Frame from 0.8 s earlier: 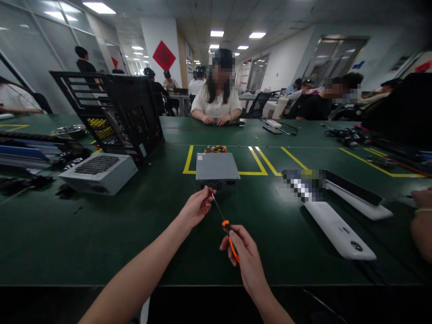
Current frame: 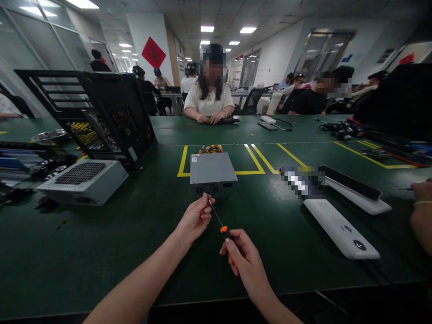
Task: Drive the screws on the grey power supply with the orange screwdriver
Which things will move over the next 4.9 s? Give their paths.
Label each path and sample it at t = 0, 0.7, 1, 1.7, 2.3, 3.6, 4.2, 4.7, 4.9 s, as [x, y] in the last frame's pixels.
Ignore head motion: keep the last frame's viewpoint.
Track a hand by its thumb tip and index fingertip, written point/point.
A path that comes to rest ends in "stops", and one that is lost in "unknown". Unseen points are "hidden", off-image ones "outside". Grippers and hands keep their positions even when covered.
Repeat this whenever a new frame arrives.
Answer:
orange and black screwdriver: [225, 234] [243, 232] [241, 233] [240, 233] [234, 224] [233, 222] [230, 220] [234, 208] [224, 204]
grey power supply with white sticker: [212, 173] [212, 173] [212, 173] [212, 173] [212, 173] [212, 173] [212, 173] [205, 173] [200, 171]
left hand: [207, 194]/[210, 198] [225, 188]/[229, 192] [222, 191]/[226, 194] [221, 190]/[225, 196] [221, 188]/[226, 188] [209, 187]/[214, 189] [211, 188]/[214, 183] [204, 186]/[209, 177] [198, 185]/[202, 176]
right hand: [226, 238]/[223, 239] [243, 230]/[238, 232] [241, 229]/[237, 231] [240, 230]/[237, 232] [234, 218]/[231, 221] [234, 216]/[230, 219] [232, 214]/[227, 215] [237, 216]/[231, 206] [225, 216]/[221, 210]

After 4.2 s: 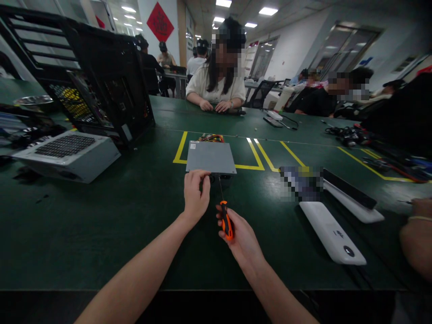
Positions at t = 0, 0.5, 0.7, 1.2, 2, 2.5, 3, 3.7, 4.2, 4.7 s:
orange and black screwdriver: [225, 213] [230, 202] [221, 196] [206, 197] [205, 205] [200, 207] [204, 214] [206, 211] [215, 201] [215, 196]
grey power supply with white sticker: [210, 162] [203, 162] [198, 159] [194, 159] stops
left hand: [208, 178]/[212, 173] [200, 175]/[207, 167] [194, 173]/[200, 165] [192, 175]/[197, 166] stops
right hand: [228, 207]/[222, 207] [233, 210]/[228, 199] [219, 209]/[217, 202] [202, 218]/[201, 207] [197, 233]/[202, 215] [192, 238]/[198, 219] [204, 218]/[199, 212] [211, 217]/[204, 208] [218, 216]/[214, 213] [217, 210]/[213, 206]

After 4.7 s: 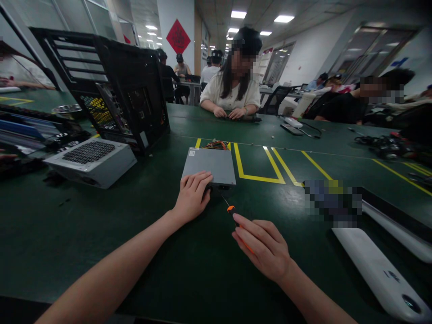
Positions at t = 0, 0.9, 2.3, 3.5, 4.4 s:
orange and black screwdriver: [236, 217] [228, 220] [223, 221] [221, 226] [222, 229]
right hand: [238, 234]/[235, 231] [228, 242]/[221, 239] [223, 248]/[218, 245] [218, 251]/[212, 241] [211, 255]/[213, 236]

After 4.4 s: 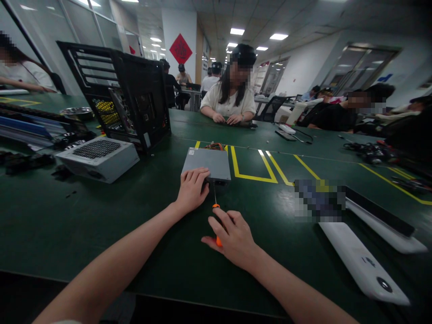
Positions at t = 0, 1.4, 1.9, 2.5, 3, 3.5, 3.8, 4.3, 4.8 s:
orange and black screwdriver: [217, 216] [220, 216] [218, 217] [221, 216] [220, 215] [217, 224] [267, 221] [256, 220] [255, 217]
left hand: [207, 184]/[211, 175] [209, 185]/[211, 176] [209, 185]/[212, 176] [210, 185]/[212, 176] [210, 184]/[211, 176] [212, 184]/[210, 175] [215, 192]/[219, 186] [216, 193]/[221, 190] [224, 206]/[234, 201]
right hand: [207, 238]/[209, 222] [211, 230]/[215, 219] [217, 233]/[210, 226] [224, 233]/[217, 232] [219, 236]/[215, 238] [221, 244]/[219, 247] [268, 232]/[266, 230] [260, 232]/[254, 229] [259, 229]/[254, 226]

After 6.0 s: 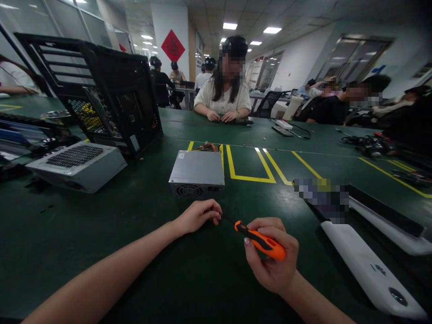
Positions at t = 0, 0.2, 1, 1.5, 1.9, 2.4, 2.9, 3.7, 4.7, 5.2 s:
orange and black screwdriver: [252, 236] [251, 232] [236, 242] [234, 233] [230, 228] [230, 226] [230, 225] [230, 225] [228, 226] [232, 230]
left hand: [219, 214]/[221, 215] [220, 218]/[222, 216] [218, 212]/[219, 213] [218, 204]/[219, 200] [217, 202]/[223, 194] [216, 202]/[223, 193] [216, 202]/[223, 193] [219, 205]/[224, 202] [204, 195]/[216, 182] [204, 198]/[217, 184]
right hand: [250, 241]/[259, 231] [248, 236]/[256, 223] [236, 251]/[228, 258] [241, 252]/[228, 236] [232, 245]/[223, 232] [231, 240]/[223, 229] [231, 238]/[223, 234] [227, 249]/[226, 243] [226, 249]/[220, 250] [233, 247]/[228, 250]

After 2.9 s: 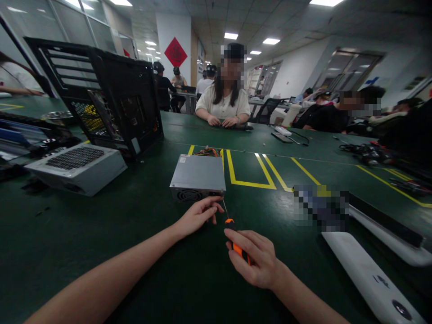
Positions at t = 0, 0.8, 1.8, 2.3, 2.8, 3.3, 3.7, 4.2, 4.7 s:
orange and black screwdriver: [232, 232] [232, 233] [229, 234] [234, 238] [239, 235] [241, 239] [243, 235] [234, 238] [241, 232]
left hand: [217, 208]/[224, 198] [220, 212]/[225, 208] [205, 201]/[217, 188] [205, 204]/[218, 190] stops
right hand: [233, 246]/[225, 242] [229, 258]/[228, 251] [228, 257]/[221, 259] [235, 256]/[231, 259] [237, 251]/[231, 255] [238, 254]/[234, 251] [240, 255]/[235, 256] [234, 258]/[228, 262] [240, 255]/[233, 258]

